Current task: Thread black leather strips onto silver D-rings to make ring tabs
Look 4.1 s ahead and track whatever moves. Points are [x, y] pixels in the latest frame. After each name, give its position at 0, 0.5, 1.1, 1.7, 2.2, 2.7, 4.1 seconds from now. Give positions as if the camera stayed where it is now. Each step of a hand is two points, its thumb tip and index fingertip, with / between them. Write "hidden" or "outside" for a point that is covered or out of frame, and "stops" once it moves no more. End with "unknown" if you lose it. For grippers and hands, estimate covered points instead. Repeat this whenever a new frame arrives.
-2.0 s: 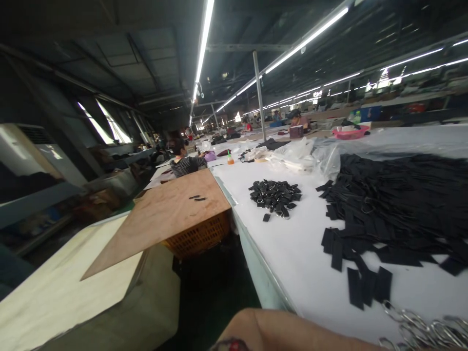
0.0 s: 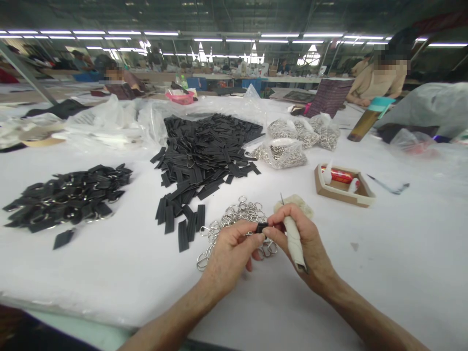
awl with white wrapped handle: [293, 239] [290, 239] [292, 242] [289, 242] [301, 237] [355, 203] [338, 216]
black leather tab with D-ring: [262, 227] [260, 230] [258, 230] [259, 230] [255, 233] [252, 228] [263, 234]
left hand: [265, 235]/[269, 240] [267, 239]/[272, 237] [266, 236]/[268, 239] [267, 236]/[266, 238] [263, 232]/[261, 236] [259, 226]/[257, 229] [267, 235]/[269, 238]
right hand: [267, 228]/[275, 226] [265, 231]/[274, 229] [265, 231]/[274, 230] [265, 230]/[272, 230] [273, 225]/[280, 225] [315, 194]/[322, 207] [298, 216]/[305, 223]

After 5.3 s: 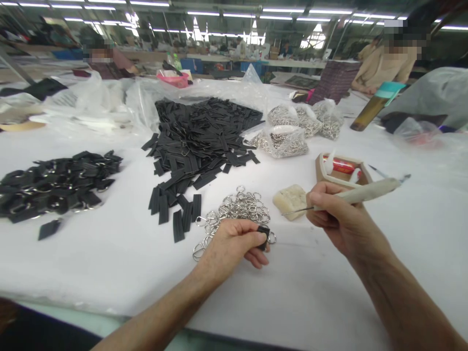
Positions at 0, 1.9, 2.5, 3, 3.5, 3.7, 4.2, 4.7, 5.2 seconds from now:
awl with white wrapped handle: [358, 195] [314, 218] [266, 265] [267, 261] [277, 251] [271, 259] [274, 255] [264, 269] [271, 267]
black leather strip: hidden [181, 220] [211, 221] [226, 224] [251, 244] [250, 246] [249, 247] [238, 233] [239, 231]
silver D-ring: hidden hidden hidden [249, 237] [259, 225] [252, 226] [251, 228] [238, 227] [241, 230]
left hand: [269, 236]/[271, 247] [175, 231]/[178, 231] [217, 221]/[216, 221] [229, 221]/[232, 223] [252, 241]/[262, 239] [251, 243]/[258, 221] [250, 242]/[257, 216] [242, 229]/[242, 226] [241, 226]/[235, 219]
right hand: [308, 194]/[322, 210] [281, 212]/[282, 203] [263, 252]/[261, 261] [262, 246]/[253, 253] [269, 232]/[260, 228] [266, 239]/[257, 241] [262, 235]/[254, 230] [257, 252]/[247, 263] [257, 246]/[246, 248]

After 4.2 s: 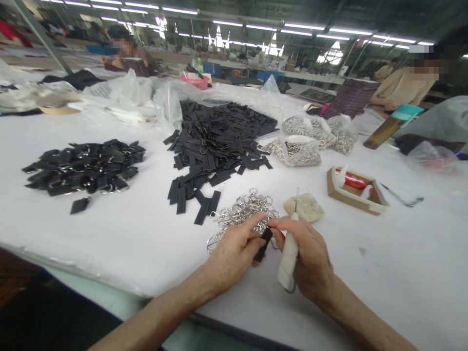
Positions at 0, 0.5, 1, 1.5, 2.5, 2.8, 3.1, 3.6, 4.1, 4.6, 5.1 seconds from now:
awl with white wrapped handle: [290, 253] [280, 265] [287, 263] [298, 242] [296, 234] [298, 233] [298, 232] [294, 234] stops
black leather strip: [263, 245] [256, 229] [257, 228] [263, 224] [265, 226] stops
silver D-ring: [268, 226] [256, 223] [258, 227] [270, 227] [271, 228] [275, 229] [274, 229] [272, 229] hidden hidden hidden
left hand: [265, 240]/[272, 217] [259, 226]/[258, 223] [258, 223]/[252, 217] [266, 226]/[271, 229] [269, 233]/[273, 238] [270, 231]/[276, 232] [273, 237]/[279, 229] [272, 234]/[281, 230] [269, 233]/[271, 237] stops
right hand: [278, 235]/[272, 228] [273, 249]/[264, 257] [273, 244]/[265, 243] [276, 230]/[282, 227] [273, 230]/[282, 222] [273, 233]/[283, 224] [276, 233]/[284, 222] [275, 233]/[282, 224] [274, 231]/[282, 224] stops

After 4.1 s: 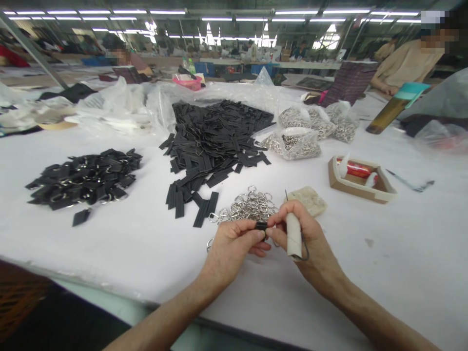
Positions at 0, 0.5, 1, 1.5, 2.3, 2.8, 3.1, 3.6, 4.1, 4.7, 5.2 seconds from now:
awl with white wrapped handle: [293, 234] [290, 234] [292, 234] [290, 235] [370, 199] [357, 198] [346, 198] [379, 201] [346, 210] [337, 212] [356, 206]
black leather strip: [261, 226] [260, 227] [261, 226] [260, 227] [257, 226] [269, 220] [269, 223] [268, 222] [274, 226] [276, 231] [273, 233]
left hand: [267, 232]/[270, 236] [268, 233]/[270, 238] [269, 233]/[269, 237] [268, 232]/[269, 237] [264, 226]/[263, 232] [276, 222]/[272, 227] [275, 224]/[270, 227] [274, 225]/[276, 230] [279, 231]/[284, 235] [282, 234]/[287, 240] [279, 237]/[282, 244]
right hand: [272, 229]/[279, 222] [271, 228]/[276, 225] [272, 228]/[277, 225] [271, 230]/[276, 227] [332, 195]/[332, 199] [331, 199]/[330, 204] [324, 201]/[323, 205] [336, 198]/[337, 207] [311, 210]/[314, 216] [303, 215]/[307, 221] [315, 207]/[323, 217]

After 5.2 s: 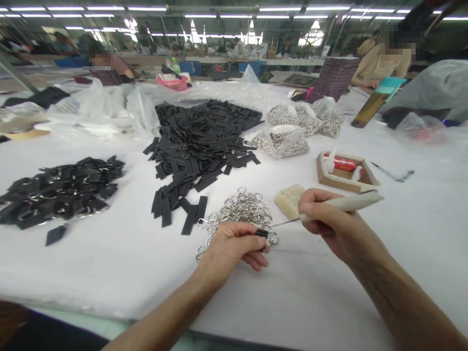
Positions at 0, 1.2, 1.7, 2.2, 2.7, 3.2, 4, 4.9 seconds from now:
awl with white wrapped handle: [340, 206] hidden hidden [315, 228] [292, 242] [285, 237] [275, 244] [311, 217]
black leather strip: [262, 238] [250, 231] [123, 220] [17, 243] stops
black leather strip: hidden hidden hidden hidden [189, 220] [197, 206] [216, 196] [249, 232]
silver D-ring: hidden hidden hidden hidden hidden hidden [260, 232] [276, 225]
left hand: [268, 241]/[271, 248] [255, 235]/[254, 235] [112, 222]/[105, 221] [119, 249]/[121, 243] [185, 225]/[189, 225] [196, 213]/[196, 214] [225, 196]/[217, 196] [256, 231]/[259, 236]

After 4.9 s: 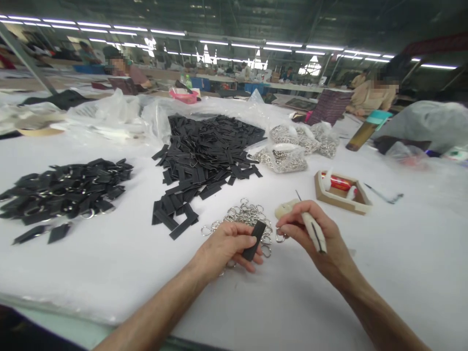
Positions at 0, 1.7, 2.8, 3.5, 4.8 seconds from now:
awl with white wrapped handle: [312, 228] [280, 251] [292, 238] [292, 237] [288, 238]
black leather strip: [254, 241] [254, 230] [261, 228] [260, 233] [261, 233]
silver D-ring: [280, 235] [256, 230] [267, 230] [268, 235] hidden
left hand: [261, 240]/[262, 245] [252, 232]/[250, 223] [269, 237]/[267, 239] [264, 236]/[268, 240] [268, 241]/[269, 240]
right hand: [285, 225]/[292, 218] [265, 252]/[261, 259] [271, 233]/[277, 230] stops

